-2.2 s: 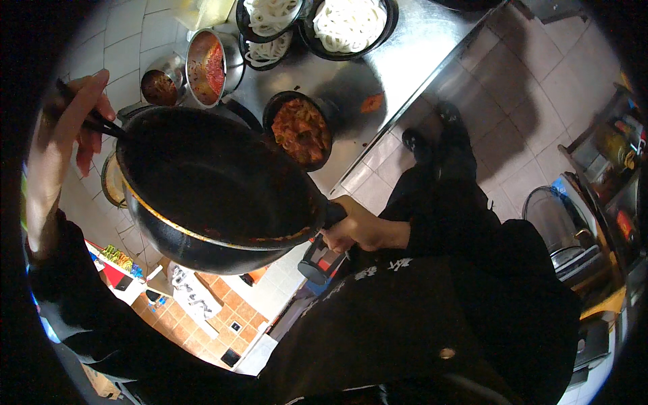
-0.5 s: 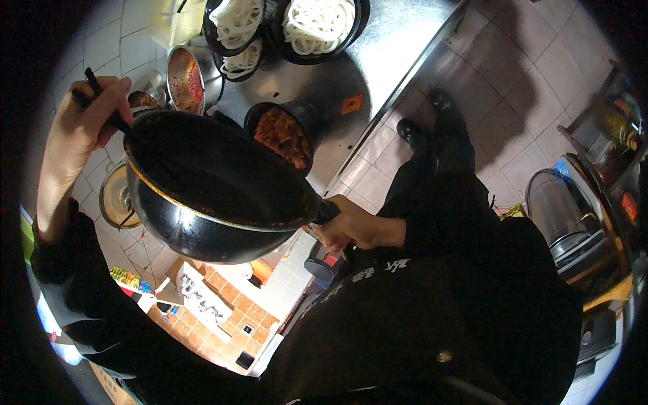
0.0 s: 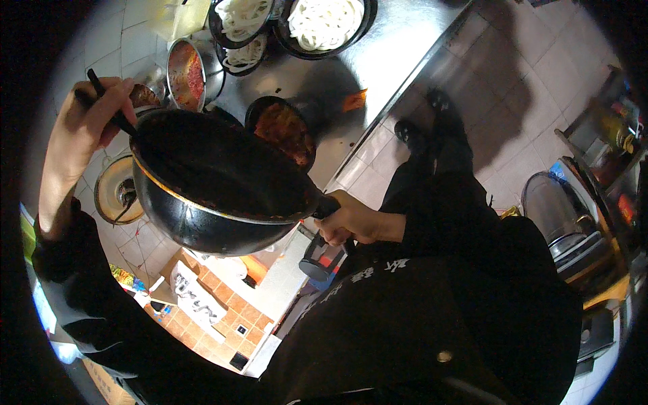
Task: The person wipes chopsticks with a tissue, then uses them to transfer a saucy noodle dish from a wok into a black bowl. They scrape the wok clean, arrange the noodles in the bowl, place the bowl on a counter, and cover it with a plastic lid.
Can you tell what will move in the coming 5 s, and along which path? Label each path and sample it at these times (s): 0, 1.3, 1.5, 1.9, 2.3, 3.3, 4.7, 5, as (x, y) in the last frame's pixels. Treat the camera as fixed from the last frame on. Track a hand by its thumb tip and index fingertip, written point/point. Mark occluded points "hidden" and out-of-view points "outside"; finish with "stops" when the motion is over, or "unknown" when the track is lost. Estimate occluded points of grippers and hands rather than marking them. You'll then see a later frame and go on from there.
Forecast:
dark nonstick wok: (223, 178) (262, 219) (263, 223) (257, 224) (248, 227) (195, 181) stops
pair of black chopsticks: (130, 130) (185, 233) (180, 228) (179, 243) (195, 259) (252, 288) (209, 200) (203, 211)
left hand: (127, 83)/(118, 121) (171, 256)/(176, 244) (161, 231)/(173, 223) (152, 246)/(166, 240) (173, 291)/(180, 281) (255, 312)/(256, 304) (197, 209)/(205, 201) (191, 219)/(199, 212)
right hand: (321, 235)/(322, 227) (324, 254)/(325, 240) (324, 252)/(326, 239) (318, 248)/(315, 236) (311, 248)/(313, 231) (205, 119)/(202, 120) (364, 140)/(358, 134) (379, 156)/(375, 153)

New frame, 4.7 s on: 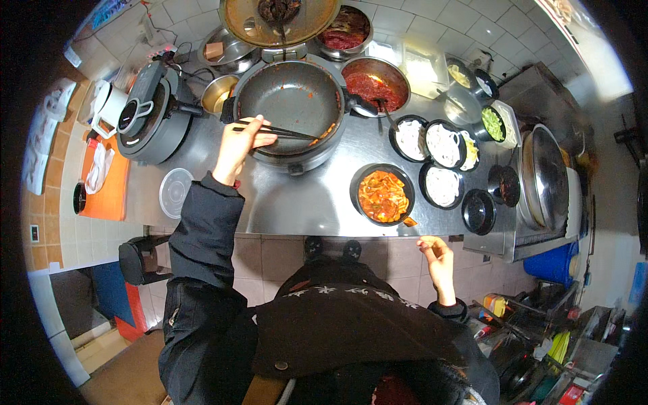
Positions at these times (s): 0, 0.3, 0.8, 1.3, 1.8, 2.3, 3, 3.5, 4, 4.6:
pair of black chopsticks: (277, 132) (266, 129) (281, 129) (289, 130) (293, 127) (299, 141) (269, 134) (267, 123) (273, 119) (288, 118)
black bowl of saucy noodles: (383, 195) (383, 195) (384, 196) (371, 183) (357, 172) stops
left hand: (260, 117)/(267, 124) (249, 112)/(256, 120) (266, 119)/(271, 120) (277, 122)/(283, 123) (277, 124)/(284, 124) (275, 141)/(284, 137) (251, 121)/(260, 126) (243, 110)/(254, 115) (257, 109)/(266, 114) (274, 109)/(282, 113)
right hand: (424, 244)/(421, 240) (410, 254)/(406, 251) (391, 237)/(399, 214) (384, 225)/(389, 196) (375, 213)/(379, 188) (375, 213)/(377, 187) (376, 216)/(378, 190) stops

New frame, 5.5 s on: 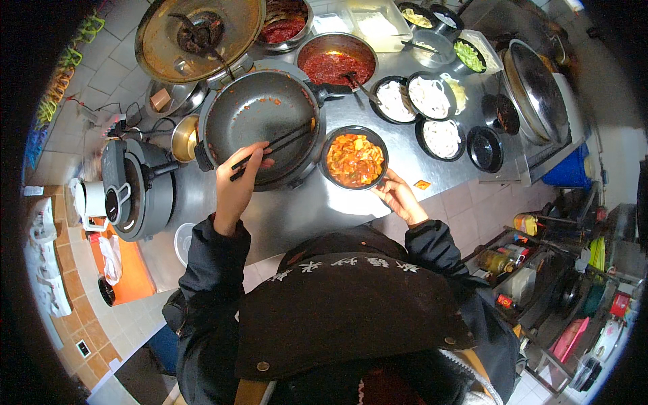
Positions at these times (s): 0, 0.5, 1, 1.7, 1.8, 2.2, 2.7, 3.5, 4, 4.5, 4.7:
pair of black chopsticks: (273, 147) (295, 166) (385, 192) (415, 197) (408, 190) (395, 184) (398, 187) (398, 190) (324, 200) (320, 185) (323, 186)
left hand: (260, 152)/(266, 146) (281, 171)/(288, 162) (374, 193)/(377, 189) (408, 205)/(409, 198) (401, 193)/(401, 189) (379, 183)/(382, 182) (388, 186)/(389, 185) (384, 197)/(386, 192) (314, 214)/(316, 206) (313, 184)/(314, 179) (314, 180)/(318, 175)
right hand: (385, 192)/(377, 167) (388, 196)/(383, 171) (418, 236)/(411, 227) (463, 244)/(458, 231) (488, 258)/(483, 247) (558, 345)/(572, 352) (560, 368)/(567, 374) (525, 396)/outside (428, 189)/(426, 202) (382, 140)/(369, 143) (383, 140)/(370, 140)

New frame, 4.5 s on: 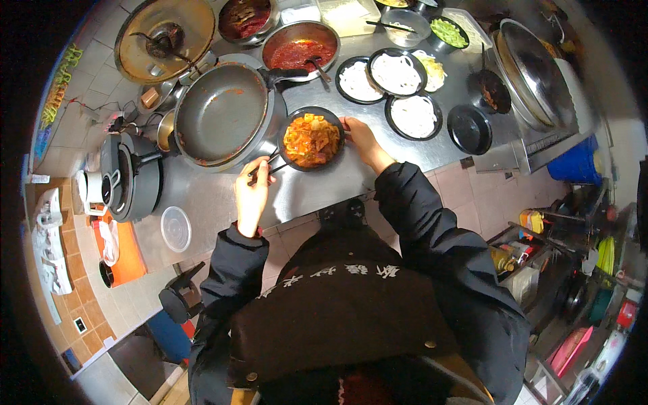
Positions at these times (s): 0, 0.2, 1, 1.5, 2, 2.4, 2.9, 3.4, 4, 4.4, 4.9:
pair of black chopsticks: (273, 165) (278, 167) (272, 193) (194, 241) (174, 227) (168, 231) (175, 220) (173, 219) (161, 235) (159, 198) (162, 209)
black bowl of saucy noodles: (311, 139) (311, 139) (304, 176) (218, 219) (194, 212) (193, 213) (199, 209) (194, 212) stops
left hand: (264, 164)/(268, 160) (268, 161)/(276, 156) (253, 189)/(267, 181) (179, 238)/(188, 229) (165, 225)/(172, 220) (158, 231)/(163, 228) (164, 220)/(173, 216) (163, 217)/(173, 214) (156, 238)/(162, 235) (150, 193)/(160, 194) (154, 199)/(163, 205)
right hand: (345, 121)/(333, 124) (346, 120)/(335, 121) (340, 157)/(333, 157) (244, 197)/(239, 196) (224, 194)/(220, 192) (226, 212)/(224, 205) stops

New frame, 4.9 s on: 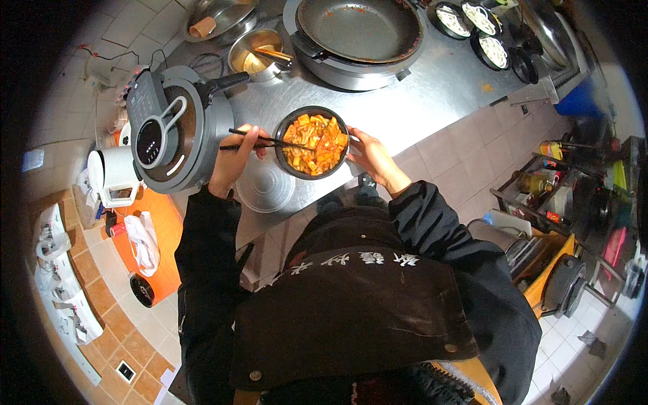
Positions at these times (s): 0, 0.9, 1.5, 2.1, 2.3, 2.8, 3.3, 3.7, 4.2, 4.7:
pair of black chopsticks: (267, 142) (265, 140) (273, 133) (269, 140) (268, 143) (260, 144) (249, 155) (276, 144) (272, 145) (261, 145)
left hand: (255, 128)/(266, 138) (253, 134)/(260, 134) (264, 122)/(275, 126) (252, 135)/(264, 136) (249, 139)/(260, 140) (236, 143)/(248, 143) (228, 155)/(238, 151) (263, 137)/(274, 138) (249, 145)/(259, 145) (231, 152)/(243, 149)

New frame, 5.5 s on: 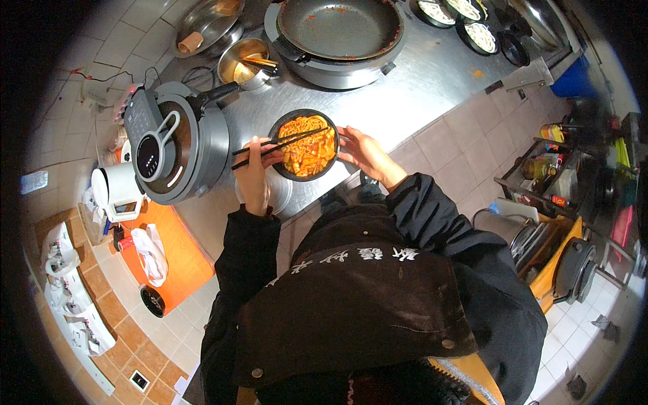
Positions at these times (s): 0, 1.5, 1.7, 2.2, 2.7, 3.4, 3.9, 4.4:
pair of black chopsticks: (281, 143) (268, 144) (256, 147) (243, 159) (242, 167) (251, 157) (247, 150) (241, 163)
left hand: (255, 139)/(268, 141) (236, 154)/(241, 156) (225, 160)/(232, 161) (215, 168)/(228, 167) (222, 168)/(233, 171) (229, 160)/(241, 161) (225, 157)/(237, 154) (213, 173)/(227, 171)

